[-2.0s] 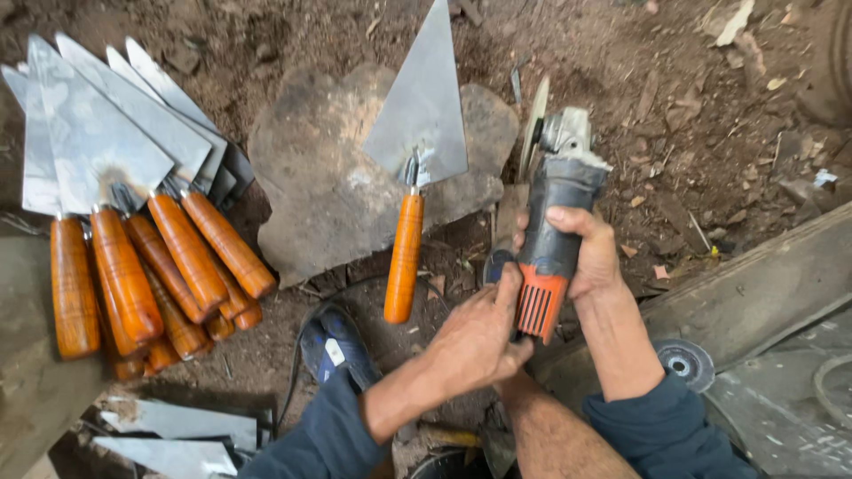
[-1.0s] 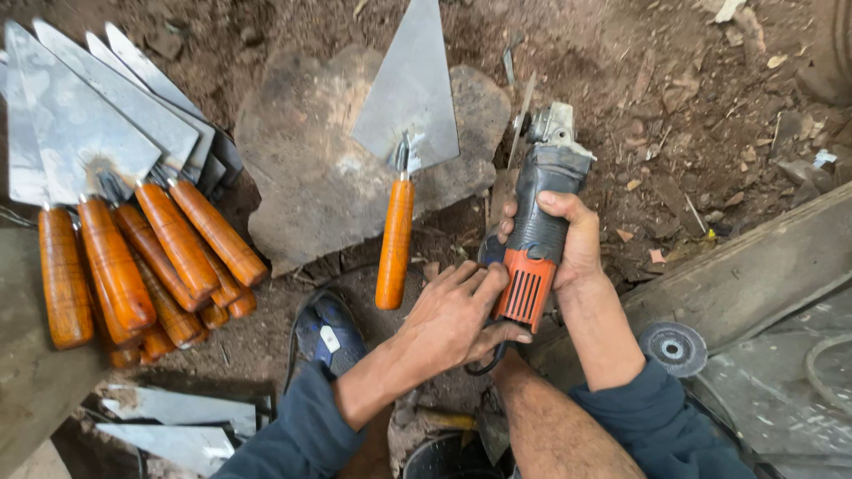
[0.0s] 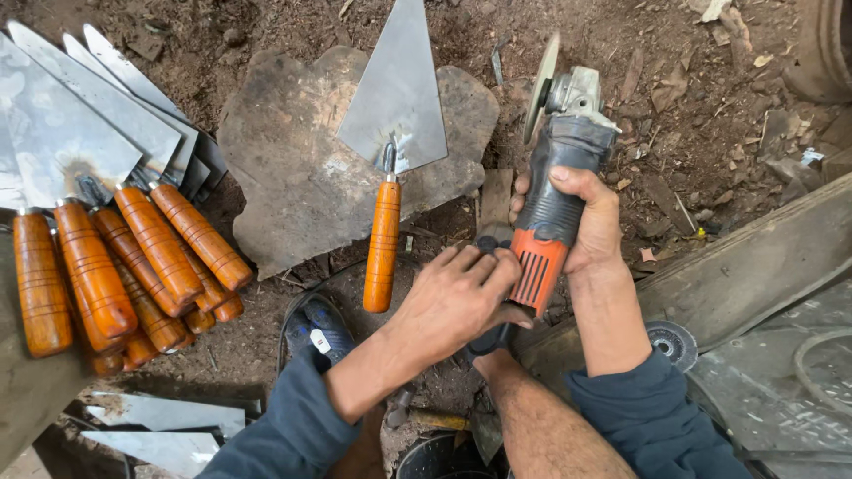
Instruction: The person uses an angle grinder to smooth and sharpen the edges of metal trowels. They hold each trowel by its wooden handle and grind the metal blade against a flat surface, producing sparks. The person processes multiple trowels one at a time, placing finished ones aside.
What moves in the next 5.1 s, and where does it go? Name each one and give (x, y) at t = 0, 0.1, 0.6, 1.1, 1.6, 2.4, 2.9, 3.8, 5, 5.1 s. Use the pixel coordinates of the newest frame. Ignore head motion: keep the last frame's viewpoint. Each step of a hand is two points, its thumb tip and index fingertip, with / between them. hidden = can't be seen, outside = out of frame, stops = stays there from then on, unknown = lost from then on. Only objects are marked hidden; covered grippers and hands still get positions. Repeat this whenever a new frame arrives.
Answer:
orange and black angle grinder: (556, 193) (555, 202) (556, 203) (515, 195) (499, 173) (583, 197) (559, 204) (545, 207) (537, 212) (538, 214)
left hand: (525, 325)/(504, 265) (524, 324)/(506, 268) (522, 313)/(500, 248) (503, 285)/(456, 218) (493, 291)/(460, 239) (557, 328)/(503, 248) (520, 337)/(501, 278) (518, 335)/(492, 277) (515, 337)/(489, 288) (519, 341)/(492, 286)
right hand: (560, 181)/(539, 165) (562, 184)/(538, 169) (565, 190)/(541, 173) (517, 209)/(488, 190) (494, 183)/(482, 167) (631, 204)/(551, 165) (573, 187)/(534, 170) (552, 192)/(526, 177) (546, 197)/(517, 183) (546, 197)/(515, 183)

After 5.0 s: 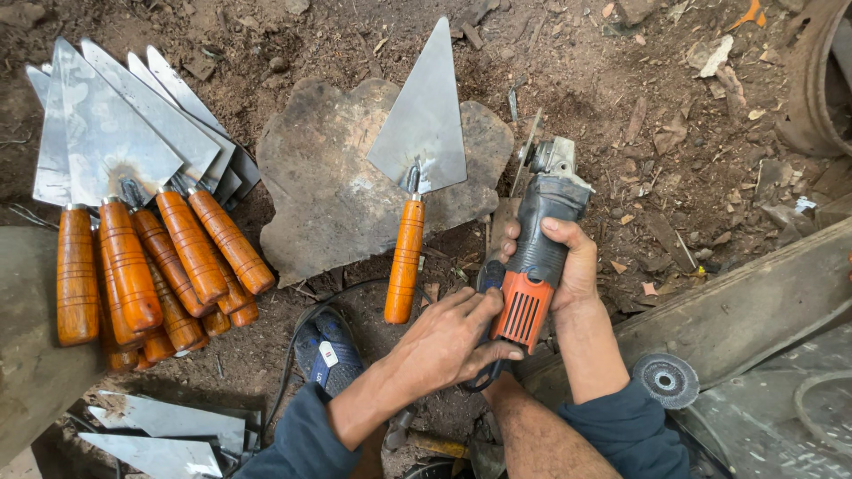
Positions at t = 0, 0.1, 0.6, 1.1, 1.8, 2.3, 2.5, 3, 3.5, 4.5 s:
left hand: (518, 359)/(493, 309) (521, 363)/(496, 308) (523, 364)/(494, 311) (522, 360)/(498, 302) (515, 359)/(489, 301) (507, 311)/(499, 283) (522, 332)/(522, 292) (509, 359)/(496, 287) (519, 374)/(496, 301) (509, 347)/(494, 295)

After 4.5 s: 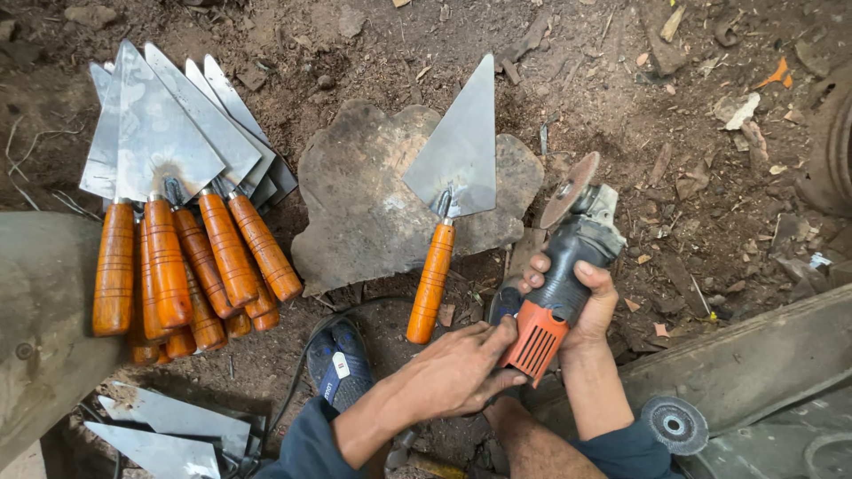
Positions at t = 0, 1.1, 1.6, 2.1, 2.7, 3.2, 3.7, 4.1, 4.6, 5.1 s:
orange and black angle grinder: (566, 279) (538, 304) (547, 301) (550, 304) (544, 302) (539, 305) (585, 283) (559, 292) (556, 285) (552, 289)
left hand: (522, 388)/(510, 333) (513, 427)/(491, 358) (507, 410)/(495, 355) (514, 433)/(494, 353) (510, 421)/(487, 322) (509, 426)/(492, 328) (533, 408)/(531, 327) (542, 420)/(526, 339) (542, 425)/(523, 342) (544, 433)/(520, 338)
right hand: (585, 270)/(552, 247) (559, 291)/(532, 268) (562, 293)/(536, 268) (565, 294)/(533, 268) (555, 297)/(533, 271) (550, 299)/(527, 275) (609, 283)/(561, 249) (587, 275)/(546, 254) (586, 283)/(533, 258) (584, 286)/(532, 260)

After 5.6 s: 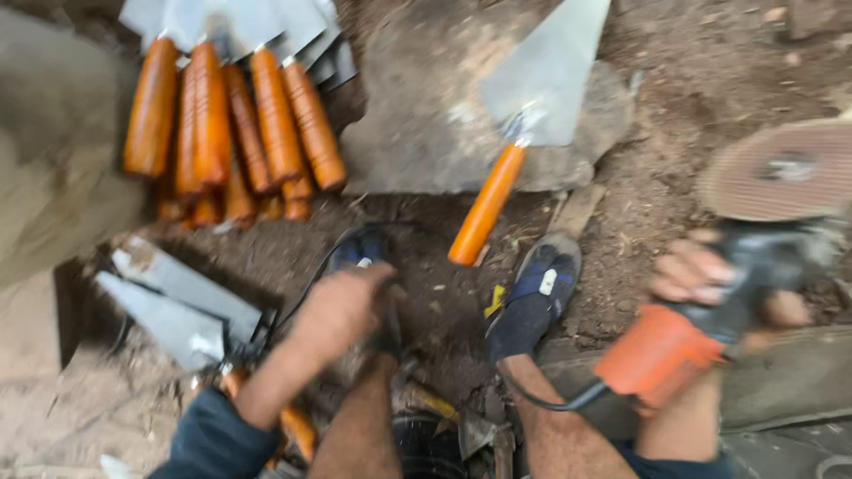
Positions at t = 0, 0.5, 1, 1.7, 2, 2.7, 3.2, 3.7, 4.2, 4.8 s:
orange and black angle grinder: (732, 277) (829, 302) (723, 275) (697, 265) (696, 266) (657, 273) (660, 254) (660, 252) (653, 256) (646, 256)
left hand: (385, 300)/(387, 274) (331, 280)/(318, 257) (306, 355)/(303, 335) (336, 346)/(329, 325) (269, 378)/(260, 367) (406, 334)/(397, 312) (559, 356)/(567, 280) (588, 335)/(592, 299) (593, 343)/(596, 284) (598, 328)/(599, 284)
right hand: (785, 315)/(705, 260) (845, 320)/(805, 268) (737, 264)/(724, 231) (734, 253)/(684, 227) (738, 256)/(691, 228) (694, 258)/(651, 238) (701, 229)/(658, 215) (681, 231)/(642, 221) (682, 232)/(637, 220) (678, 231)/(634, 223)

